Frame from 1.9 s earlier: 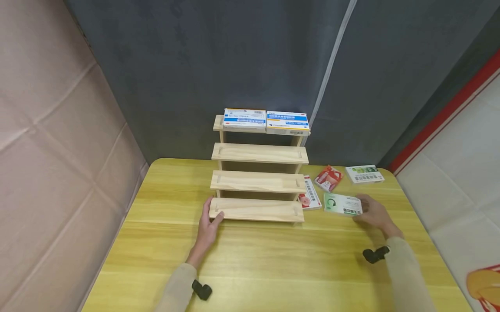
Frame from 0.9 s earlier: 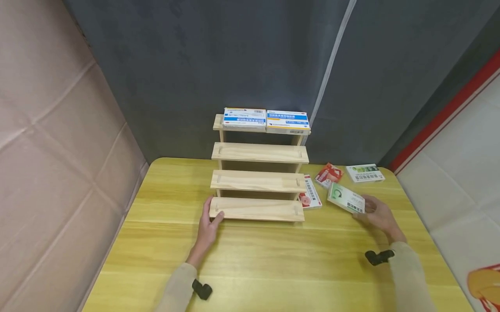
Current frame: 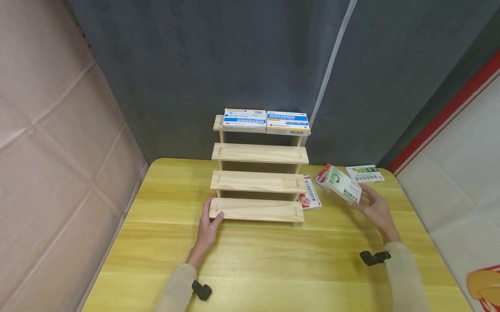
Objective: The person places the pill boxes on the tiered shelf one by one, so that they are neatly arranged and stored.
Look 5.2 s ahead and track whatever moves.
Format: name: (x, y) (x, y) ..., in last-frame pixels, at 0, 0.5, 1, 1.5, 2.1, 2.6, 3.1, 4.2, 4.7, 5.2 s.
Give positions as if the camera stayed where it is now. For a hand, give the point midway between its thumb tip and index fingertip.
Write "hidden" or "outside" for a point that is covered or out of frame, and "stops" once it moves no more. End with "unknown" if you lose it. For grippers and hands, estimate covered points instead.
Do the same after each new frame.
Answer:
green and white pill box: (343, 185) (342, 174) (344, 160) (339, 152) (323, 144) (298, 143) (273, 147) (250, 152) (248, 150) (245, 149)
right hand: (356, 193) (354, 184) (355, 175) (349, 166) (336, 158) (315, 155) (290, 156) (266, 155) (262, 153) (260, 151)

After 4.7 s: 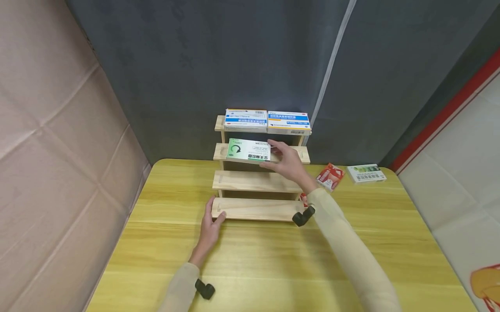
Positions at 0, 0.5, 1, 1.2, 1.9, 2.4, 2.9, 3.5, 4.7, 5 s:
white pill box with red stripe: (304, 199) (304, 199) (304, 199) (304, 199) (304, 199) (304, 199) (304, 199) (304, 199) (312, 191) (311, 191)
right hand: (264, 153) (261, 151) (261, 150) (263, 151) (281, 159) (299, 166) (315, 171) (323, 181) (314, 197) (312, 199)

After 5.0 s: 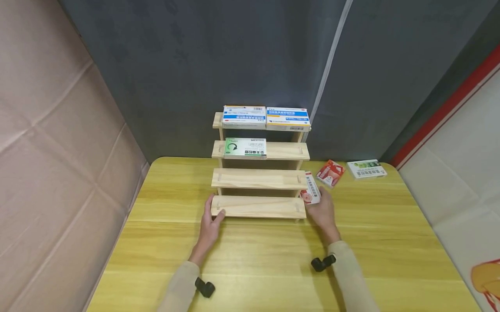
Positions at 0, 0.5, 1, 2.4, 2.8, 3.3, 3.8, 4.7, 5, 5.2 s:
white pill box with red stripe: (311, 189) (314, 188) (316, 188) (330, 162) (324, 157) (314, 156) (307, 155) (294, 153) (291, 152) (290, 151)
right hand: (312, 196) (317, 200) (322, 200) (338, 180) (337, 174) (332, 169) (326, 166) (314, 157) (311, 154) (310, 153)

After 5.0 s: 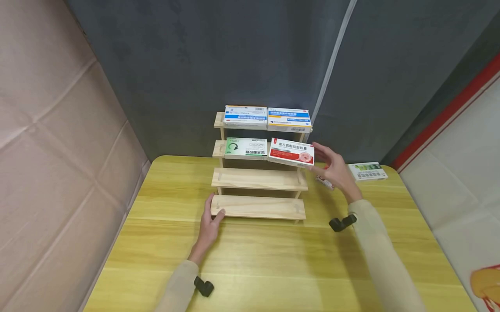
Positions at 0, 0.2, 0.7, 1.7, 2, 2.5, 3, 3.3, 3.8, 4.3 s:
right hand: (312, 155) (311, 154) (308, 152) (318, 148) (325, 149) (336, 153) (339, 161) (337, 164) (333, 172) (334, 176)

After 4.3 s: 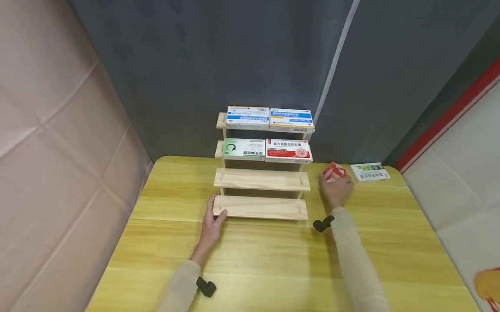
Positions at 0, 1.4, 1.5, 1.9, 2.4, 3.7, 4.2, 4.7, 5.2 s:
red pill box: (334, 173) (333, 176) (333, 176) (334, 178) (337, 178) (352, 156) (352, 149) (350, 147) (338, 148)
right hand: (336, 177) (335, 186) (336, 187) (339, 188) (343, 188) (361, 168) (361, 162) (360, 161) (350, 162)

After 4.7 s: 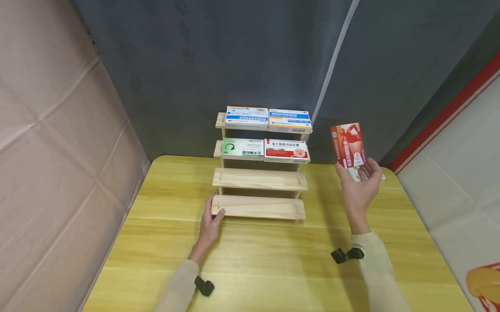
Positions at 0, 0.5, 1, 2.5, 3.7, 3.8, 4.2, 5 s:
red pill box: (348, 146) (338, 146) (326, 148) (288, 161) (260, 179) (257, 180) (248, 180) (243, 178)
right hand: (356, 161) (347, 162) (336, 164) (304, 173) (274, 185) (272, 186) (261, 184) (256, 180)

